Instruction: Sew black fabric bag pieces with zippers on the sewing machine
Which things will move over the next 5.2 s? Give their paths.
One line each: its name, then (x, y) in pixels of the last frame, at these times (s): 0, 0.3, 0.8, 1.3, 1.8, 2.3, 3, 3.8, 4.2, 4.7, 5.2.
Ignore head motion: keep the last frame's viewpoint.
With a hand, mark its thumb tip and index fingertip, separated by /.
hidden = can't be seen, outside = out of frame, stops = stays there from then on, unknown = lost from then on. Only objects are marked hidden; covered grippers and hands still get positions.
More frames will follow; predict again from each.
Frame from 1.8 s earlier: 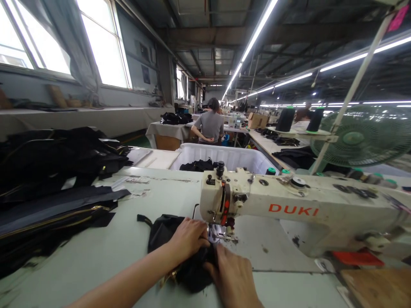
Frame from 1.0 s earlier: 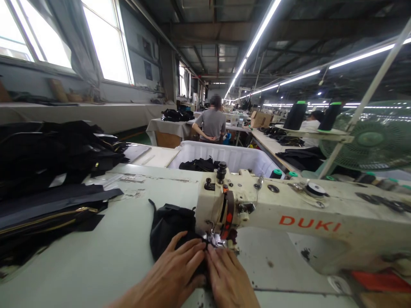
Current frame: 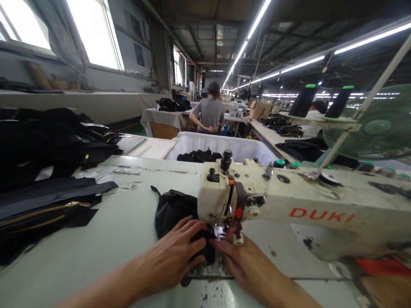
black fabric bag piece with zipper: (180, 224) (181, 224) (180, 222) (178, 217) (179, 208) (176, 206) (131, 261) (109, 285) outside outside hidden
left hand: (205, 259)/(210, 255) (205, 261)/(212, 263) (210, 261)/(212, 261) (203, 253)/(208, 257) (203, 241)/(210, 244) (204, 235)/(207, 238) (149, 270)/(156, 251) (139, 257)/(150, 258) (138, 266)/(141, 275) outside outside
right hand: (226, 254)/(209, 244) (219, 264)/(216, 255) (220, 264)/(212, 262) (222, 255)/(211, 253) (224, 248)/(212, 239) (219, 243)/(210, 240) (217, 277)/(212, 276) (174, 290)/(160, 284) outside/(167, 294) outside outside

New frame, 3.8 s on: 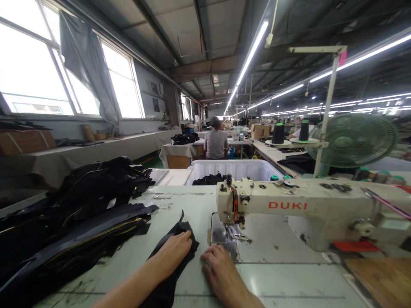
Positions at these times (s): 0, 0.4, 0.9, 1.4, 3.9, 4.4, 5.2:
black fabric bag piece with zipper: (170, 264) (185, 272) (199, 286) (206, 296) outside outside outside
left hand: (184, 247)/(190, 250) (189, 244)/(190, 249) (189, 256)/(192, 262) (203, 280)/(206, 278) (207, 304)/outside (206, 307)/outside (198, 289)/(204, 299)
right hand: (209, 265)/(200, 259) (212, 263)/(207, 253) (212, 278)/(223, 279) (215, 277)/(221, 287) unknown

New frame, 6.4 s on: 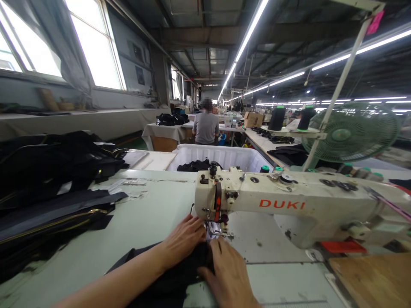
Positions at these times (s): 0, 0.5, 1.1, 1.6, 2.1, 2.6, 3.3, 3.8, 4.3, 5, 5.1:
black fabric bag piece with zipper: (170, 275) (151, 266) (160, 242) (158, 246) (159, 238) (159, 236) (159, 236) (159, 237) (156, 241) stops
left hand: (207, 239)/(205, 238) (197, 264)/(207, 254) (200, 245)/(208, 241) (202, 254)/(209, 233) (196, 244)/(199, 247) (194, 254)/(202, 248) (198, 241)/(206, 235) (199, 237)/(204, 234) (200, 244)/(201, 246) (198, 242)/(200, 239) (197, 241)/(199, 241)
right hand: (204, 272)/(204, 250) (201, 266)/(199, 248) (207, 250)/(206, 236) (214, 248)/(208, 234) outside (210, 247)/(209, 242) (208, 244)/(205, 243) (208, 240)/(206, 239) (208, 243)/(205, 240) stops

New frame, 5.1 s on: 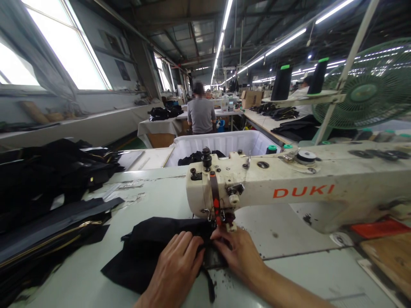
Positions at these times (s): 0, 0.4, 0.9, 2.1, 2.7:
black fabric bag piece with zipper: (153, 250) (153, 247) (157, 245) (160, 244) (167, 244)
left hand: (202, 245)/(205, 244) (198, 246)/(203, 251) (207, 242)/(212, 236) (214, 256)/(218, 247) (215, 252)/(213, 256)
right hand: (215, 241)/(209, 242) (212, 249)/(206, 235) (215, 240)/(208, 239) (222, 257)/(219, 259) (226, 250)/(220, 254)

